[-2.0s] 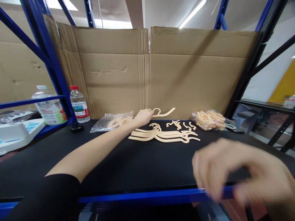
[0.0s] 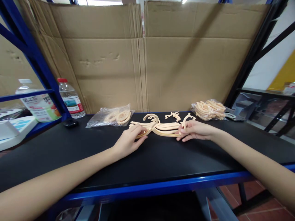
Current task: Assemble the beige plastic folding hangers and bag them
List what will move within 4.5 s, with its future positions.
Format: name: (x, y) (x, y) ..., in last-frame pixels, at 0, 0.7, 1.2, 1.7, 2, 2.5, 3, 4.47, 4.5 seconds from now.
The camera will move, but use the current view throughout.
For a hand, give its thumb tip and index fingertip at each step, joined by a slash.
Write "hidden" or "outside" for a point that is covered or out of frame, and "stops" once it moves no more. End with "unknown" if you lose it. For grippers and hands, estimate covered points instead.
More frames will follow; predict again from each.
small beige hanger arm extension: (184, 123) (183, 123) (183, 123) (182, 123) (182, 123) (183, 120) (188, 112) hidden hidden
left hand: (145, 136)/(146, 133) (145, 136)/(146, 134) (145, 135)/(146, 134) (145, 135)/(145, 134) (145, 136)/(145, 135) (145, 136)/(146, 134) (143, 132)/(146, 130) (140, 131)/(139, 122) (140, 130)/(139, 122)
right hand: (180, 131)/(180, 134) (179, 132)/(181, 134) (180, 132)/(182, 133) (180, 131)/(181, 132) (180, 132)/(181, 133) (177, 131)/(182, 130) (181, 120)/(180, 120) (174, 136)/(171, 123) (174, 136)/(172, 123)

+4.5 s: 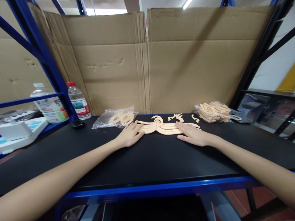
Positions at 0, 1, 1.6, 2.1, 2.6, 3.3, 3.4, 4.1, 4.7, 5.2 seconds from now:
small beige hanger arm extension: (195, 118) (195, 118) (195, 118) (195, 118) (195, 118) (194, 118) (195, 118) (192, 110) (167, 111) (139, 124)
left hand: (144, 132)/(143, 124) (147, 133)/(147, 122) (147, 133)/(147, 122) (146, 133)/(147, 123) (145, 133)/(147, 124) (144, 133)/(143, 123) (144, 133)/(143, 123) (147, 132)/(144, 124) (158, 136)/(157, 129) (153, 130)/(149, 132)

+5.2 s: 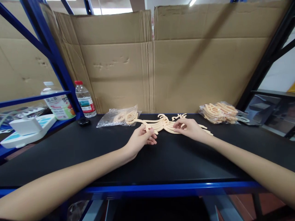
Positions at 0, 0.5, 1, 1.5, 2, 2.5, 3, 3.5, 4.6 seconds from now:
beige plastic folding hanger: (164, 128) (166, 127) (174, 123) (179, 121) (181, 120) (180, 121) (178, 123) (182, 116) (170, 136)
small beige hanger arm extension: (207, 131) (207, 129) hidden hidden hidden hidden (217, 132) hidden (215, 138)
small beige hanger arm extension: (144, 123) (139, 118) (139, 119) (142, 120) (144, 120) (144, 121) (139, 121) (137, 123) (135, 134)
left hand: (157, 129)/(153, 132) (150, 126)/(145, 127) (150, 126)/(147, 126) (151, 127)/(151, 128) (152, 127)/(152, 129) (153, 132)/(148, 131) (152, 131)/(145, 129) (159, 141)/(158, 142) (167, 166)/(172, 146)
right hand: (173, 131)/(174, 130) (175, 131)/(177, 131) (180, 130)/(177, 123) (181, 124)/(176, 123) (181, 124)/(175, 122) (180, 124)/(174, 123) (178, 126)/(173, 123) (181, 117)/(184, 116) (187, 117)/(185, 118)

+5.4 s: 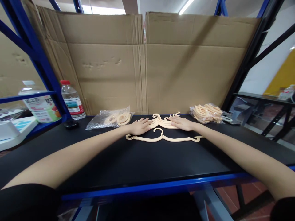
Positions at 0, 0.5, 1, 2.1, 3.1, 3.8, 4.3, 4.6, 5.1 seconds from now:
beige plastic folding hanger: (159, 124) (161, 124) (161, 124) (161, 124) (160, 123) (163, 111) (174, 121) (173, 122) (172, 123)
small beige hanger arm extension: (168, 118) (168, 118) (168, 118) (169, 118) (145, 129) (124, 121) (127, 125) stops
left hand: (151, 129)/(153, 123) (148, 130)/(151, 122) (137, 137)/(140, 137) (155, 157)/(160, 157) (154, 139)/(151, 137) (135, 126)/(132, 123) (138, 131)/(134, 132) (139, 134)/(135, 135) (138, 135)/(133, 135)
right hand: (171, 123)/(168, 119) (182, 126)/(177, 121) (190, 136)/(191, 137) (169, 117)/(168, 119) (162, 123)/(154, 121) (170, 117)/(171, 117) (179, 126)/(176, 127) (177, 127)/(174, 127) (178, 126)/(174, 126)

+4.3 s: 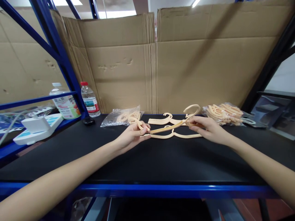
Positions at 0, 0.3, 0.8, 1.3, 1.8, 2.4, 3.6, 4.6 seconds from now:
beige plastic folding hanger: (186, 121) (185, 122) (184, 124) (182, 126) (177, 121) (174, 123) (176, 131) (176, 131)
small beige hanger arm extension: (138, 123) (139, 124) (139, 124) (137, 124) (131, 125) (136, 134) (140, 128) (140, 128)
left hand: (149, 130)/(145, 131) (150, 133)/(146, 134) (149, 134)/(144, 134) (148, 135)/(140, 131) (148, 130)/(143, 130) (159, 161)/(167, 162) (160, 156)/(163, 140) (158, 157)/(166, 153)
right hand: (191, 127)/(188, 128) (189, 127)/(186, 128) (190, 127)/(185, 127) (189, 130)/(182, 129) (188, 129)/(183, 125) (185, 131)/(182, 132) (190, 135)/(187, 136) (201, 113)/(199, 117)

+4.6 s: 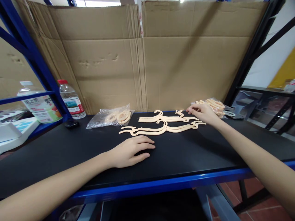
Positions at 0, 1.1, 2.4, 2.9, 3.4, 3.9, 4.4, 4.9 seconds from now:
beige plastic folding hanger: (161, 118) (161, 118) (161, 118) (161, 118) (161, 118) (161, 118) (165, 106) (174, 117)
small beige hanger arm extension: (180, 114) (180, 114) (177, 112) (158, 112) (136, 128) (130, 123) (122, 120) (126, 122)
left hand: (148, 155)/(157, 150) (148, 156)/(157, 150) (148, 155)/(157, 150) (151, 151)/(158, 142) (148, 132)/(148, 136) (142, 128)/(140, 130) (137, 124)/(137, 124) (140, 128)/(138, 129)
right hand: (188, 109)/(187, 112) (187, 112)/(187, 116) (177, 112)/(174, 114) (168, 111)/(169, 109) (156, 129)/(155, 128) (171, 121)/(172, 122) (175, 110)/(176, 108) (182, 129)/(181, 128)

